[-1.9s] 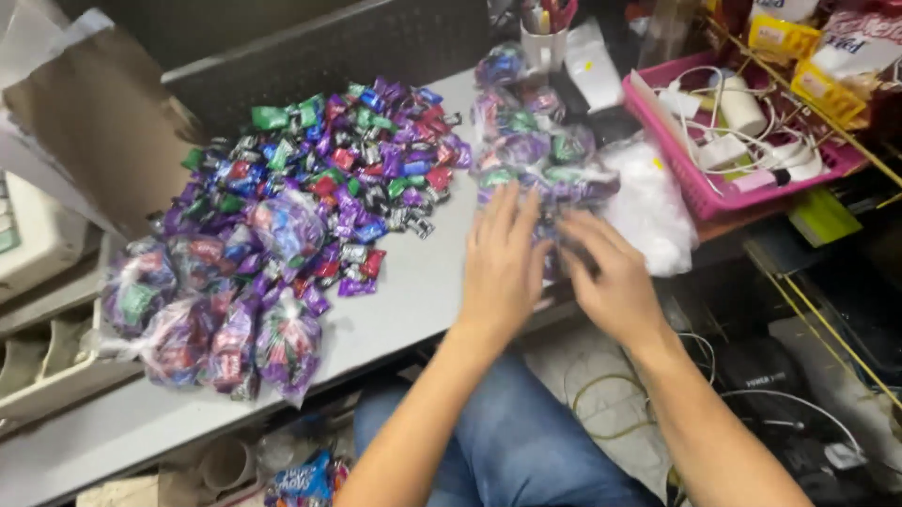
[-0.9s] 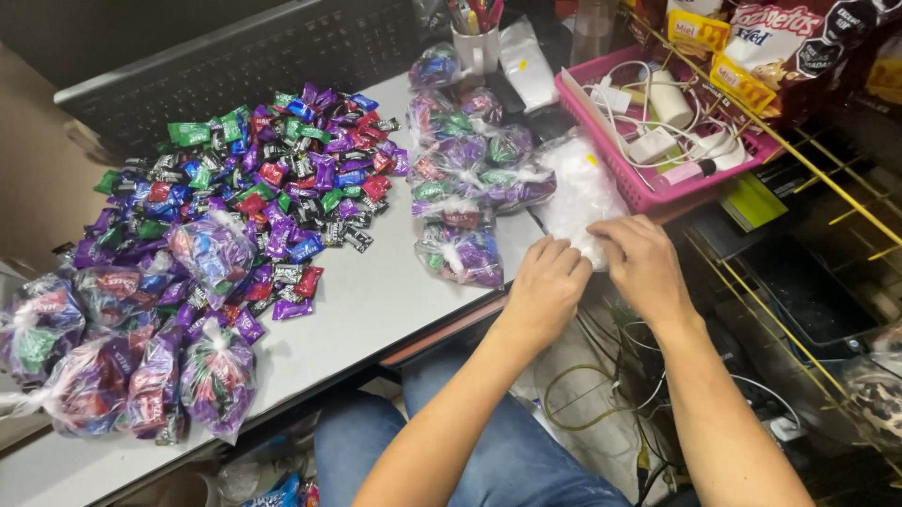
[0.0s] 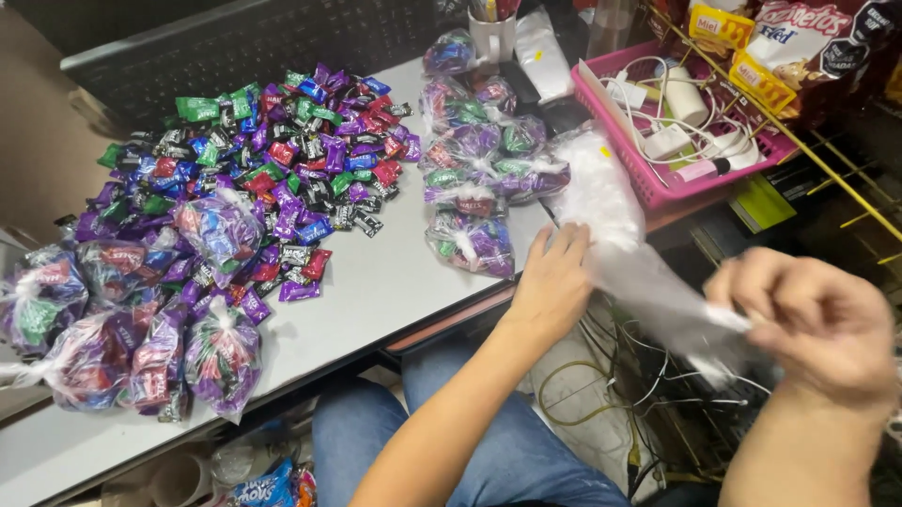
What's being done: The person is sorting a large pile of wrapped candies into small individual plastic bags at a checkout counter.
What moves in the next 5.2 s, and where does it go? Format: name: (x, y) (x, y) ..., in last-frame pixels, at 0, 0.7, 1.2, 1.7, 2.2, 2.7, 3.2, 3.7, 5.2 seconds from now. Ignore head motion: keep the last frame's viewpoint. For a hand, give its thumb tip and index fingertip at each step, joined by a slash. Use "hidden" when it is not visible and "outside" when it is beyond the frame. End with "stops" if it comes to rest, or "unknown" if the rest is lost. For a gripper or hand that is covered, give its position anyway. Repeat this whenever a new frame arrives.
clear plastic bag: (660, 299) (368, 435) (372, 433) (366, 475) (325, 450) (300, 499) (314, 424) (305, 399) (327, 407)
tied bag of mostly blue candies: (220, 232) (220, 232) (220, 232) (220, 232) (220, 232) (200, 217) (476, 138) (459, 130) (459, 130)
red wrapped candy: (317, 263) (317, 263) (317, 263) (317, 263) (317, 263) (317, 263) (317, 263) (317, 263) (339, 347)
left hand: (579, 275)/(593, 250) (408, 444)/(384, 377) (332, 427)/(333, 410) (384, 446)/(358, 469) (267, 478)/(303, 450) (244, 453)/(238, 473) (295, 395)/(297, 397) (250, 364)/(275, 330) (310, 395)/(294, 328)
right hand: (755, 338)/(810, 334) (389, 405)/(388, 388) (404, 392)/(409, 346) (367, 465)/(383, 432) (291, 315)/(278, 289) (221, 192)/(191, 181) (466, 162)/(464, 123) (367, 222)/(358, 217) (302, 279)/(291, 275)

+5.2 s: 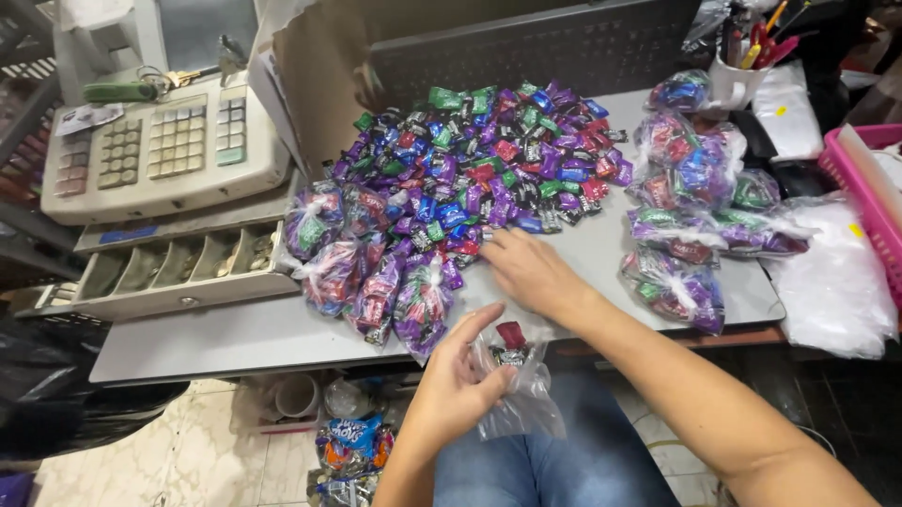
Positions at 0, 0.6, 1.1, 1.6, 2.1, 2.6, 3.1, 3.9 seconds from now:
clear plastic bag: (519, 383) (510, 371) (516, 300) (481, 292) (378, 314) (487, 262) (463, 268) (473, 258)
red wrapped candy: (510, 335) (513, 330) (525, 264) (502, 286) (394, 307) (500, 258) (475, 263) hidden
purple wrapped candy: hidden (502, 314) (508, 291) hidden hidden hidden hidden hidden
left hand: (509, 367)/(504, 305) (512, 340)/(491, 287) (514, 300)/(487, 232) (488, 311)/(460, 236) (376, 323)/(322, 251) (489, 271)/(461, 213) (462, 278)/(425, 219) (482, 260)/(447, 206)
right hand: (499, 265)/(490, 258) (516, 305)/(502, 301) (525, 246)/(522, 257) (517, 269)/(502, 244) (453, 255)/(445, 247) (511, 180)/(508, 159) (511, 258)/(504, 233) (499, 255)/(486, 230)

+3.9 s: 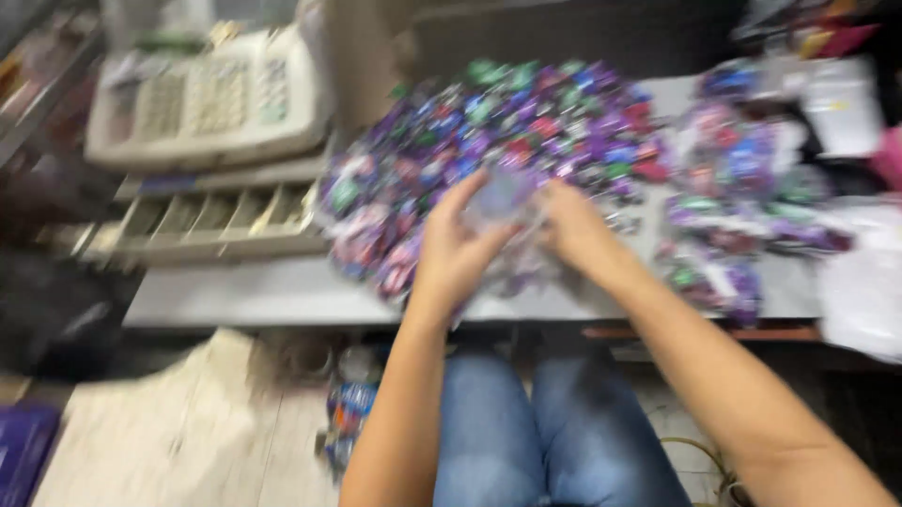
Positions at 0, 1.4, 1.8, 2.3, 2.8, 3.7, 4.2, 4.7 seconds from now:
clear plastic bag: (507, 228) (535, 219) (552, 218) (553, 218) (554, 220) (554, 220) (554, 220) (540, 225)
left hand: (517, 230)/(486, 174) (557, 203)/(555, 145) (558, 176)/(579, 140) (563, 183)/(581, 156) (561, 183)/(582, 157) (559, 187)/(575, 153) (564, 192)/(575, 153) (547, 191)/(568, 162)
right hand: (530, 231)/(518, 204) (545, 185)/(543, 170) (415, 505)/(389, 500) (417, 470)/(401, 500) (451, 461)/(423, 487) (407, 486)/(420, 496) (466, 461)/(442, 497) (549, 452)/(567, 451)

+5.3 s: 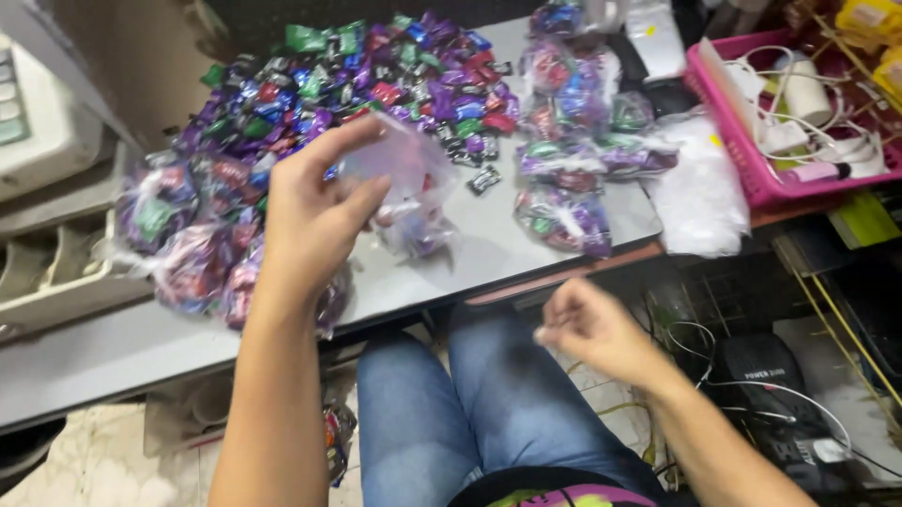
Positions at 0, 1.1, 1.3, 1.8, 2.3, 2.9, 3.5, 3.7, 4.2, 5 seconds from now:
clear plastic bag: (404, 190) (419, 203) (425, 211) (415, 204) (410, 183) (390, 179) (411, 182) (412, 181) (416, 192) (408, 199)
black wrapped candy: (483, 180) (467, 149) (462, 140) hidden hidden hidden hidden hidden hidden hidden
green wrapped candy: hidden hidden hidden hidden hidden hidden (425, 102) (399, 111) (396, 122) (393, 138)
left hand: (385, 181)/(381, 127) (402, 195)/(395, 137) (425, 213)/(415, 147) (410, 223)/(379, 137) (417, 177)/(386, 114) (388, 175)/(341, 116) (414, 171)/(368, 104) (414, 166)/(370, 97) (413, 172)/(366, 103) (392, 155)/(377, 128)
right hand: (540, 334)/(555, 322) (488, 195)/(470, 186) (476, 153)/(438, 138) (447, 137)/(433, 111) (432, 47)/(419, 25) (467, 147)/(458, 108) (417, 137)/(382, 81) (408, 143)/(363, 115) (390, 157)/(376, 164) (391, 160)/(368, 154)

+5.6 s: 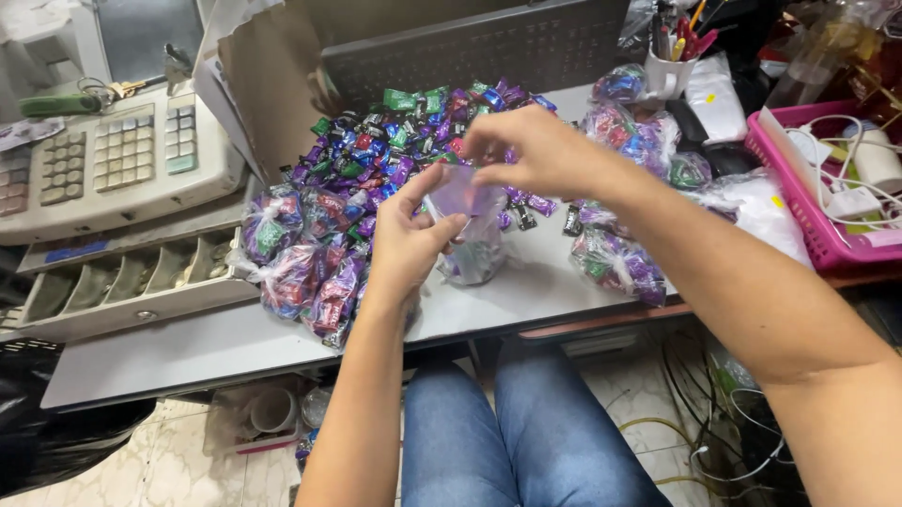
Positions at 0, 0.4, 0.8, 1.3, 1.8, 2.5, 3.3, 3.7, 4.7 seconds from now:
clear plastic bag: (472, 225) (478, 214) (483, 225) (476, 225) (473, 222) (476, 222) (474, 230) (469, 231) (453, 242)
left hand: (462, 220)/(439, 167) (476, 206)/(448, 148) (477, 222)/(448, 165) (472, 228)/(435, 165) (474, 223)/(439, 163) (479, 225)/(442, 165) (474, 225)/(445, 164) (465, 233)/(430, 173) (447, 267)/(428, 211)
right hand: (477, 183)/(467, 163) (572, 222)/(554, 202) (547, 175)/(539, 158) (578, 214)/(565, 200) (490, 184)/(487, 158) (475, 163)/(476, 140) (457, 164)/(447, 152) (547, 188)/(542, 174) (427, 158)/(427, 142)

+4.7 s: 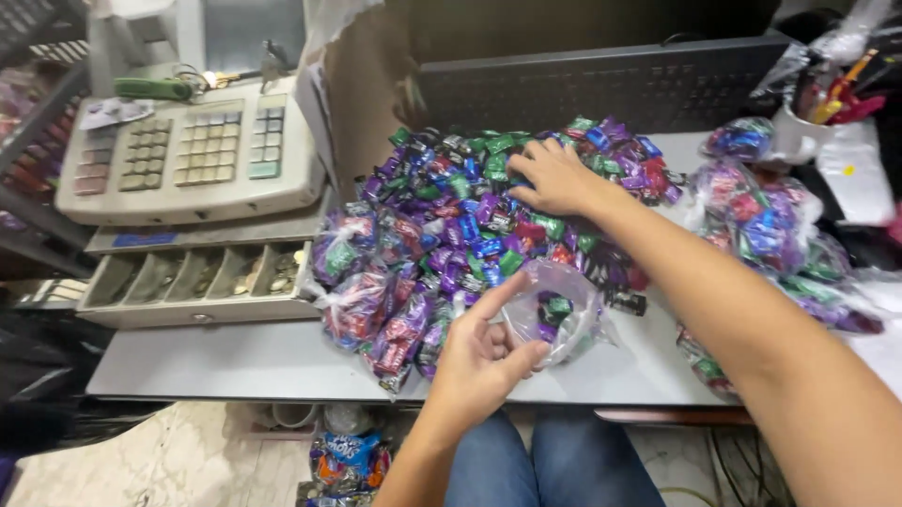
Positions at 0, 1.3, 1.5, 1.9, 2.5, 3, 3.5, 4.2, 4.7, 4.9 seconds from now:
clear plastic bag: (552, 313) (562, 309) (560, 303) (562, 303) (601, 286) (558, 312) (568, 316) (565, 312) (569, 309) (580, 302)
black keyboard: (599, 96) (605, 116) (599, 96) stops
left hand: (544, 343)/(525, 269) (553, 330)/(533, 263) (548, 326)/(529, 260) (550, 327)/(529, 254) (596, 287)/(568, 211) (566, 309)/(525, 236) (568, 313)/(530, 240) (574, 307)/(532, 233) (578, 308)/(537, 232) (588, 296)/(546, 219)
right hand: (510, 192)/(511, 173) (577, 135)/(557, 88) (573, 105)/(566, 57) (555, 185)/(550, 143) (599, 187)/(594, 168) (611, 255)/(590, 244) (620, 236)/(601, 229) (572, 256)/(565, 222) (638, 244)/(625, 238) (628, 210)/(634, 177)

